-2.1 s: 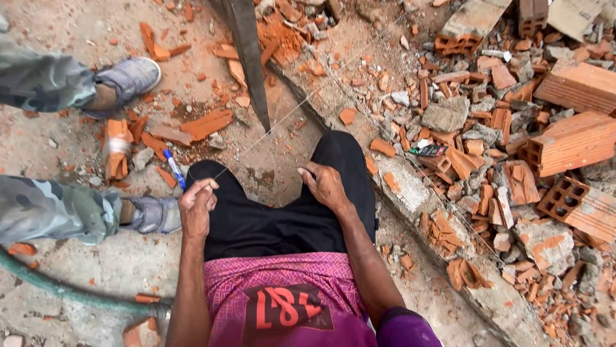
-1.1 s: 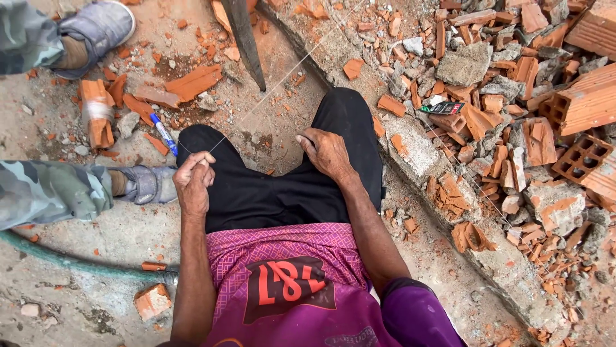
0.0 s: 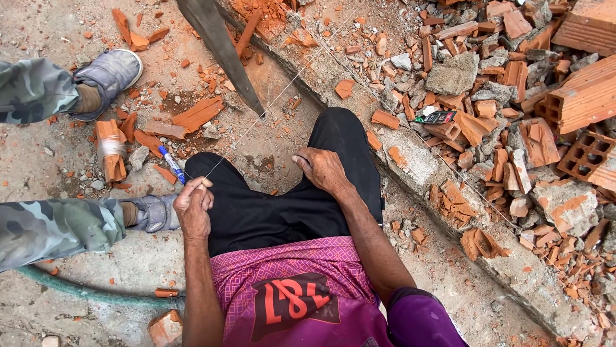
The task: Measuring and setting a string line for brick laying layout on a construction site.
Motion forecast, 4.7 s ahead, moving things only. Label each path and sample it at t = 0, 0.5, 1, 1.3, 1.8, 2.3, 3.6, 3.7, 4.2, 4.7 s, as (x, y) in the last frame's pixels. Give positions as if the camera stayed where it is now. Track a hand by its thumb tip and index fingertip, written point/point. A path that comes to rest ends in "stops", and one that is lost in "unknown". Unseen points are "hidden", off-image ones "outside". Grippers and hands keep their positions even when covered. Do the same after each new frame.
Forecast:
thin white string line: (258, 120) (255, 123) (253, 124) (253, 126) (254, 125) (256, 128) (246, 82) (256, 83) (277, 74) (304, 66)
left hand: (204, 187)/(210, 184) (204, 190)/(209, 187) (203, 191)/(208, 187) (204, 191)/(209, 188) (203, 193)/(208, 189) (206, 191)/(212, 189) (184, 207)/(186, 197) (193, 208)/(189, 193) (241, 98)/(240, 81) (287, 80)/(294, 83)
right hand: (297, 159)/(295, 156) (295, 160)/(295, 158) (295, 159)/(298, 163) (295, 160)/(297, 163) (295, 161)/(298, 163) (287, 155)/(282, 148) (234, 105)/(226, 88) (244, 102)/(236, 88) (265, 93)/(257, 80) (263, 99)/(262, 97)

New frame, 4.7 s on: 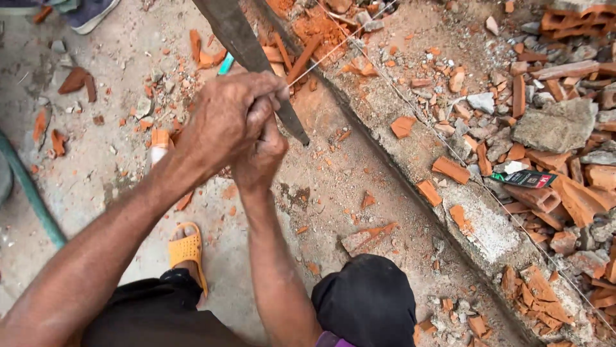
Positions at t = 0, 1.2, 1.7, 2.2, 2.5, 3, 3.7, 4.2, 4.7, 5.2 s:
thin white string line: (298, 78) hidden hidden hidden hidden (271, 119) (240, 62) (239, 142) (217, 138) (245, 139)
left hand: (266, 93)/(278, 100) (336, 156)/(326, 171) (318, 140)/(305, 150) (311, 122)/(310, 137) (281, 112)/(293, 126) (265, 128)/(278, 126) (189, 121)/(197, 118) (244, 149)/(256, 161) (272, 148)/(281, 148) (290, 150)/(297, 148)
right hand: (238, 115)/(238, 112) outside outside (258, 50)/(303, 7) (155, 83)/(200, 42) (258, 104)/(264, 103) (231, 81)/(250, 70) (202, 99)/(227, 70) (123, 4)/outside outside

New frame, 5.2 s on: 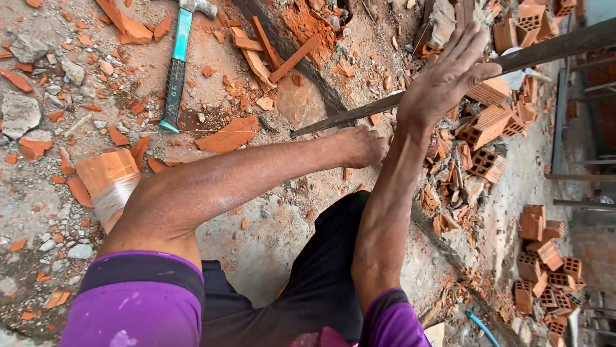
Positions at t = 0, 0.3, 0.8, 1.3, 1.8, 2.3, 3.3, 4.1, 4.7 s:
thin white string line: (260, 132) (251, 133) (253, 137) (258, 135) (264, 130) (263, 139) (252, 145) (252, 143) (412, 141)
left hand: (366, 158)/(366, 155) (371, 159)/(365, 158) (369, 159)/(362, 155) (368, 160)/(359, 158) (366, 158)/(362, 160) (370, 161)/(361, 162) (388, 160)/(383, 167) (396, 156)/(393, 159) (407, 161)/(409, 163)
right hand: (492, 76)/(490, 31) (507, 120)/(488, 51) (510, 120)/(485, 65) (505, 141)/(500, 92) (483, 65)/(471, 36) (418, 113)/(402, 91) (478, 125)/(522, 101) (447, 132)/(449, 123) (425, 139)/(420, 125)

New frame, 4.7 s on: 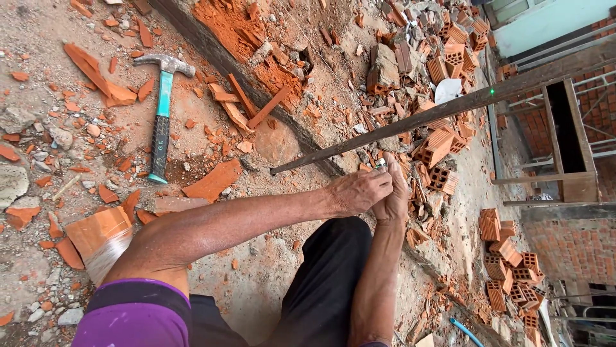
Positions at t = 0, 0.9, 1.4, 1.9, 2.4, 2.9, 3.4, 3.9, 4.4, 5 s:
thin white string line: (383, 168) (380, 172) (379, 175) (380, 168) (382, 170) (381, 168) (376, 168) (369, 170) hidden hidden
left hand: (380, 187)/(383, 188) (373, 194)/(372, 197) (375, 197)/(379, 200) (376, 198)/(378, 199) (371, 200)/(374, 199) (367, 202)/(371, 203) (364, 202)/(367, 203) (359, 203)/(361, 204) (356, 208)/(357, 209) (356, 211)/(357, 212)
right hand: (394, 165)/(388, 153) (382, 168)/(372, 154) (387, 172)/(382, 159) (387, 165)/(384, 157) (389, 166)/(388, 158) (387, 165)/(386, 158) (385, 161)/(383, 153) (378, 159)/(376, 152) (377, 158)/(375, 150) (374, 155)/(373, 148)

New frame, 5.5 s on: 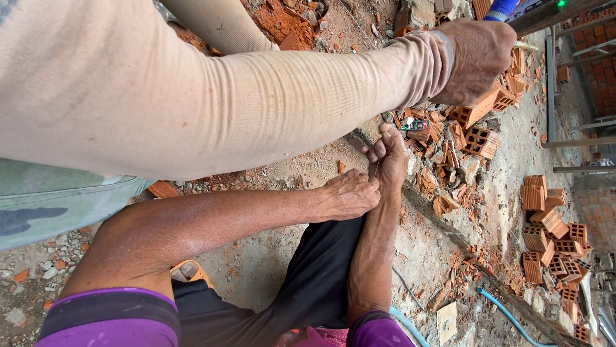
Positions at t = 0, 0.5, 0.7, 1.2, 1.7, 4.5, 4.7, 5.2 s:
thin white string line: hidden hidden hidden hidden hidden outside (478, 47) (392, 100)
left hand: (363, 197)/(367, 197) (362, 197)/(363, 195) (361, 196)/(361, 195) (365, 193)/(362, 193) (365, 194)/(363, 193) (471, 126)/(494, 107) (430, 102)/(429, 109) (371, 90)/(362, 107)
right hand: (387, 133)/(385, 125) (380, 131)/(379, 123) (379, 130)/(378, 122) (378, 127)/(378, 118) (377, 125)/(377, 117) outside (481, 64)/(467, 58) (380, 139)/(371, 135)

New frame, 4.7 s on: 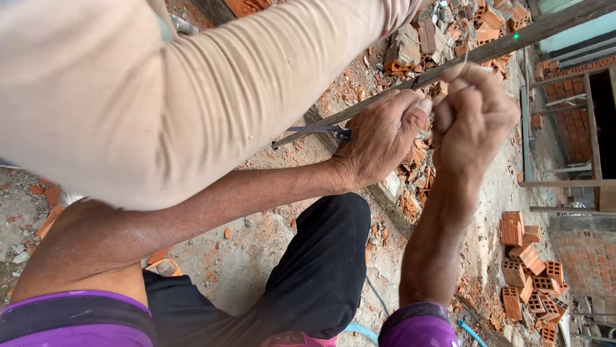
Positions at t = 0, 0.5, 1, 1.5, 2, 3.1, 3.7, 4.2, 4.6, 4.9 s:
thin white string line: (464, 60) (386, 107) (388, 118) (393, 116) (394, 113) (389, 144) (388, 142) (398, 120) (393, 141) (397, 144)
left hand: (421, 107)/(421, 115) (367, 97)/(358, 114) (371, 98)/(376, 83) (380, 99)/(386, 75) (386, 96)/(393, 77) (416, 106)/(412, 90) (420, 99)/(413, 87) (425, 84)/(415, 78) (424, 89)/(416, 73) (400, 106)/(410, 80)
right hand: (467, 76)/(454, 69) (375, 144)/(366, 140) (377, 149)/(370, 144) (386, 156)/(381, 149) (384, 160)/(379, 154) (380, 177)/(376, 169) (371, 176)/(377, 161) (375, 171)/(387, 156) (383, 178)/(389, 163) (389, 184)/(382, 176)

